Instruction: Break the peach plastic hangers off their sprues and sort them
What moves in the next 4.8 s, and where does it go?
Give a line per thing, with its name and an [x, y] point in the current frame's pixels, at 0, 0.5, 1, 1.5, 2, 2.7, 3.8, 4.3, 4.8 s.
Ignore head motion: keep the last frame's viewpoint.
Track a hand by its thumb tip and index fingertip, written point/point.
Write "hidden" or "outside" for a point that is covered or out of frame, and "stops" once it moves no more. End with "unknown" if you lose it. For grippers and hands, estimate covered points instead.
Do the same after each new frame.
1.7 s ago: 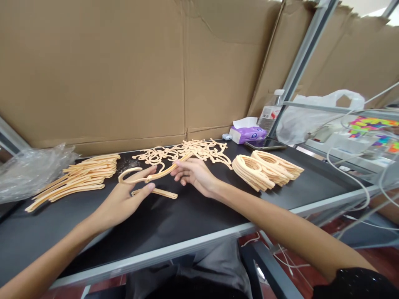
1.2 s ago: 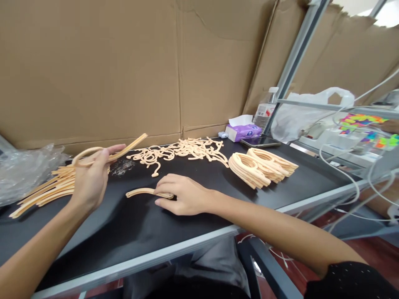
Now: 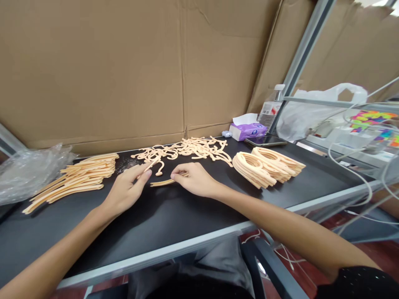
peach hanger body with hook: [141, 171] [145, 172] [150, 177] [151, 178] [153, 177] [158, 177] [158, 187] [160, 189] [162, 190]
curved peach hanger arm: [167, 182] [167, 178] [177, 170] [174, 168] [177, 171] [181, 173] stops
left hand: [151, 172]/[155, 162] [154, 175]/[159, 175] [160, 181]/[156, 173] [159, 184]/[157, 181] [158, 182]/[155, 181] [161, 185]/[159, 184] [161, 187]/[164, 187] [159, 188]/[164, 188] [156, 190]/[164, 189]
right hand: [172, 176]/[170, 179] [173, 169]/[174, 175] [174, 161]/[179, 167] [172, 163]/[175, 165] [176, 173]/[174, 174] [176, 179]/[172, 179] [171, 178]/[169, 179] stops

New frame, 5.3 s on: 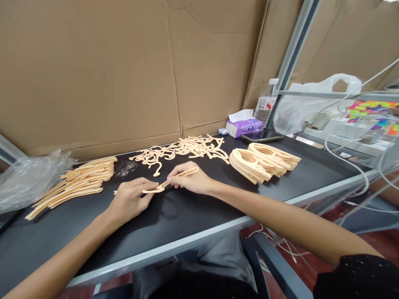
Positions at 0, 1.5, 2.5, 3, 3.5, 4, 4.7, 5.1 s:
peach hanger body with hook: [156, 190] [135, 159] [139, 160] [145, 168] stops
curved peach hanger arm: [181, 174] [158, 169] [162, 175] [168, 184] [169, 184] [169, 183] [170, 184] [166, 178]
small wavy peach hanger extension: hidden hidden hidden [194, 158] [194, 162] [194, 163] [196, 154] [193, 168]
left hand: [155, 189]/[160, 189] [139, 167]/[138, 164] [142, 170]/[143, 166] [149, 175]/[150, 171] [150, 175]/[150, 171] [149, 175]/[150, 171] [149, 175]/[150, 172] [148, 175]/[147, 173]
right hand: [169, 182]/[168, 183] [176, 165]/[173, 168] [187, 147]/[183, 152] [199, 162]/[191, 162] [195, 160]/[195, 163] [187, 164]/[190, 166] [197, 135]/[194, 142] [188, 147]/[185, 148]

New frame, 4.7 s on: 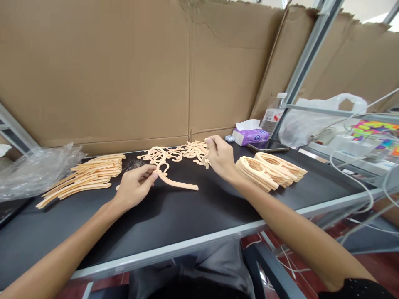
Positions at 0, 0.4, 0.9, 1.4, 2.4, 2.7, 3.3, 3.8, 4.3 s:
peach hanger body with hook: [156, 168] [154, 167] [153, 171] [113, 199] [122, 195] [123, 191] [124, 191] [125, 192] [123, 195]
curved peach hanger arm: [178, 184] [174, 179] [173, 177] [168, 182] [162, 183] [164, 185] stops
small wavy peach hanger extension: [205, 158] [201, 170] [186, 178] [181, 180] [186, 170] [186, 168] [187, 179] stops
left hand: [160, 174]/[159, 171] [158, 174]/[156, 172] [156, 176]/[154, 178] [158, 178]/[159, 177] [162, 184]/[163, 186] [162, 186]/[162, 187] [165, 187]/[164, 191] stops
right hand: [209, 140]/[204, 146] [198, 150]/[194, 151] [199, 168]/[191, 168] [184, 182]/[184, 180] [185, 172]/[187, 173] [185, 169]/[185, 172] [183, 177]/[190, 183] stops

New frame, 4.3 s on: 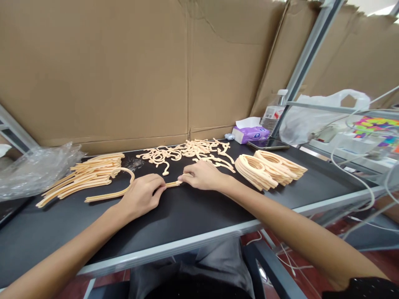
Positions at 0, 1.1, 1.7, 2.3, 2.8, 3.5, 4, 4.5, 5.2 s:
peach hanger body with hook: [122, 194] [118, 196] [117, 197] [116, 201] [117, 203] [135, 178] [134, 175] [129, 173] [127, 188]
curved peach hanger arm: [165, 185] [163, 185] [163, 183] [163, 181] [164, 183] [164, 177] [162, 168] [162, 178] [161, 175]
small wavy peach hanger extension: [185, 178] [185, 176] [187, 170] [183, 165] [181, 175] [186, 171] [191, 162] [182, 171] [191, 156]
left hand: [164, 185]/[165, 189] [164, 185]/[163, 189] [163, 183]/[163, 186] [164, 182]/[163, 185] [166, 184]/[165, 189] [168, 188]/[169, 192] [167, 183]/[165, 184] [167, 179]/[165, 191] [167, 180]/[162, 197]
right hand: [180, 177]/[186, 180] [180, 178]/[187, 179] [184, 171]/[187, 162] [183, 165]/[190, 175] [176, 177]/[175, 177] [179, 175]/[181, 177] [179, 165]/[184, 166] [172, 180]/[172, 176] [189, 153]/[193, 154]

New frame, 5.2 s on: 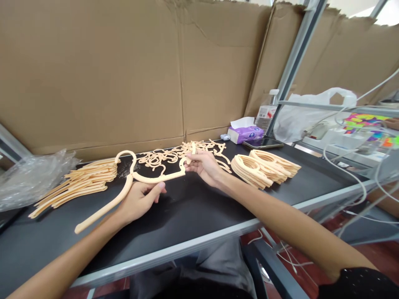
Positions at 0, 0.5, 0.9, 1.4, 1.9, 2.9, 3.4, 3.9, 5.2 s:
peach hanger body with hook: [122, 194] [121, 206] [107, 215] [110, 205] [112, 203] [114, 197] [112, 201] stops
curved peach hanger arm: [157, 179] [158, 182] [159, 184] [159, 190] [156, 193] [151, 191] [150, 192] stops
small wavy peach hanger extension: [187, 159] [191, 153] [178, 167] [177, 180] [174, 186] [174, 185] [173, 186] [173, 186] [178, 183]
left hand: [163, 184]/[159, 201] [171, 210]/[176, 207] [164, 186]/[161, 186] [162, 189]/[162, 193] [164, 190]/[164, 193] [166, 191]/[168, 191] [164, 190]/[164, 194] stops
right hand: [185, 155]/[188, 157] [187, 150]/[190, 154] [177, 165]/[181, 166] [174, 179]/[171, 173] [172, 186]/[177, 186] [173, 184]/[179, 186] [172, 185]/[178, 187] [172, 185]/[177, 187] [172, 185]/[175, 190]

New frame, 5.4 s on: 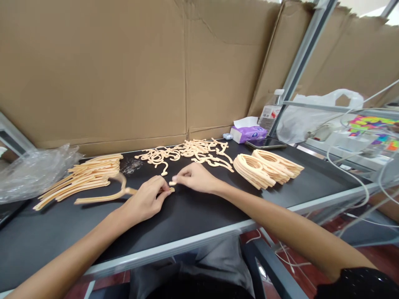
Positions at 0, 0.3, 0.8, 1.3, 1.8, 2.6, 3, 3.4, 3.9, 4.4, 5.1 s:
small wavy peach hanger extension: [178, 180] [183, 166] [178, 175] [178, 176] [178, 187] [177, 187] [177, 187] [185, 181] [186, 178] [189, 180] [191, 180]
left hand: [170, 189]/[167, 194] [170, 190]/[166, 195] [169, 190]/[167, 193] [168, 189]/[168, 194] [167, 189]/[169, 194] [165, 190]/[166, 195] [166, 189]/[166, 193] [168, 188]/[172, 191] [166, 186]/[178, 182] [171, 188]/[174, 188] [173, 194]/[178, 192]
right hand: [175, 177]/[183, 184] [177, 171]/[180, 170] [175, 178]/[175, 181] [176, 178]/[179, 181] [176, 186]/[180, 192] [175, 187]/[180, 187] [179, 188]/[178, 188] [184, 158]/[185, 163] [198, 143]/[198, 153] [198, 161]/[198, 162] [192, 155]/[191, 156]

